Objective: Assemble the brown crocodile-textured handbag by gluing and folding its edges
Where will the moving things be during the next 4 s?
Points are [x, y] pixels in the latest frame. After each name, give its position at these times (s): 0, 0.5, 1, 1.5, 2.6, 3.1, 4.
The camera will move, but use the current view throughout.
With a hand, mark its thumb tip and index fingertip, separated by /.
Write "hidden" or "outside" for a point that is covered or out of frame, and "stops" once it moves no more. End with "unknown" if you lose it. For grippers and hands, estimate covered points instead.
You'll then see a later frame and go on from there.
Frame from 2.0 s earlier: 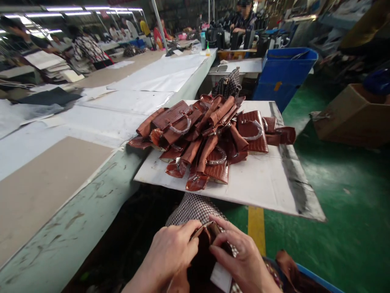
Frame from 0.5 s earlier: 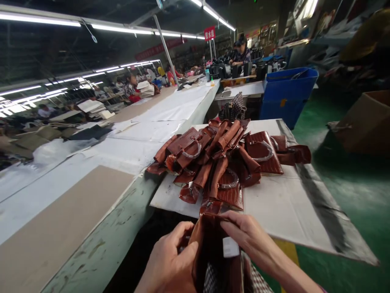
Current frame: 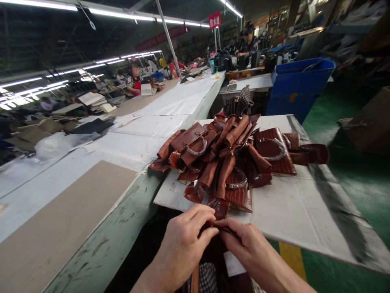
brown crocodile-textured handbag: [216, 262] [222, 272] [229, 290] [231, 292] [229, 282] [230, 283] [223, 288]
left hand: [213, 227]/[219, 225] [210, 234]/[218, 239] [216, 250]/[223, 268] [215, 263]/[221, 280] [214, 240]/[215, 255] [214, 238]/[212, 256] [212, 260]/[212, 252]
right hand: [223, 233]/[210, 228] [224, 240]/[210, 231] [230, 251]/[215, 249] [232, 251]/[216, 245] [226, 240]/[215, 230] [227, 240]/[216, 236] [217, 244]/[209, 243]

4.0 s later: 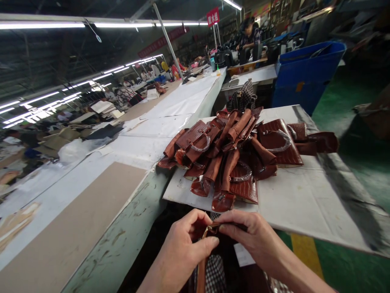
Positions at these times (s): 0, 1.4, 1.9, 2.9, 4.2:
brown crocodile-textured handbag: [225, 264] [224, 256] [225, 253] [231, 261] [236, 256]
left hand: [215, 240]/[214, 233] [216, 225]/[218, 231] [217, 224]/[219, 234] [219, 226]/[221, 230] [220, 219]/[222, 230]
right hand: [219, 228]/[212, 227] [223, 221]/[218, 227] [224, 222]/[220, 229] [227, 230]/[222, 233] [230, 221]/[223, 223]

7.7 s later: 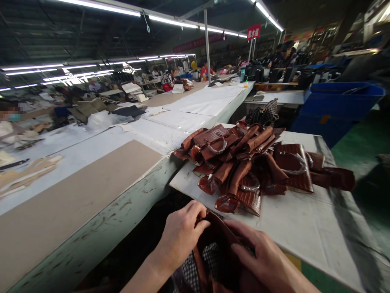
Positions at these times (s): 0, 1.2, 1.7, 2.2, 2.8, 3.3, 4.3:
brown crocodile-textured handbag: [222, 256] [244, 264] [249, 272] [252, 270] [242, 269] [237, 265] [239, 255]
left hand: [205, 222]/[203, 223] [218, 231]/[223, 243] [221, 237]/[228, 253] [224, 233]/[229, 244] [220, 236]/[225, 231] [215, 228]/[223, 227] [223, 221]/[228, 228]
right hand: [235, 247]/[219, 225] [250, 243]/[237, 229] [250, 239]/[240, 228] [253, 259]/[245, 227] [233, 232]/[233, 235] [229, 229]/[233, 233] [235, 221]/[231, 226]

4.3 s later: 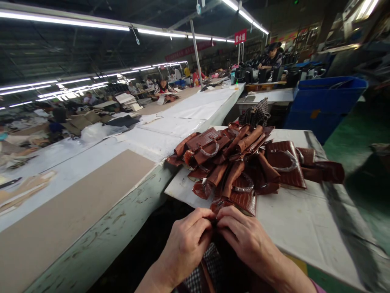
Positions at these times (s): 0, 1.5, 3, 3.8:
left hand: [209, 227]/[215, 234] [211, 226]/[214, 232] [210, 223]/[207, 220] [208, 221]/[217, 223]

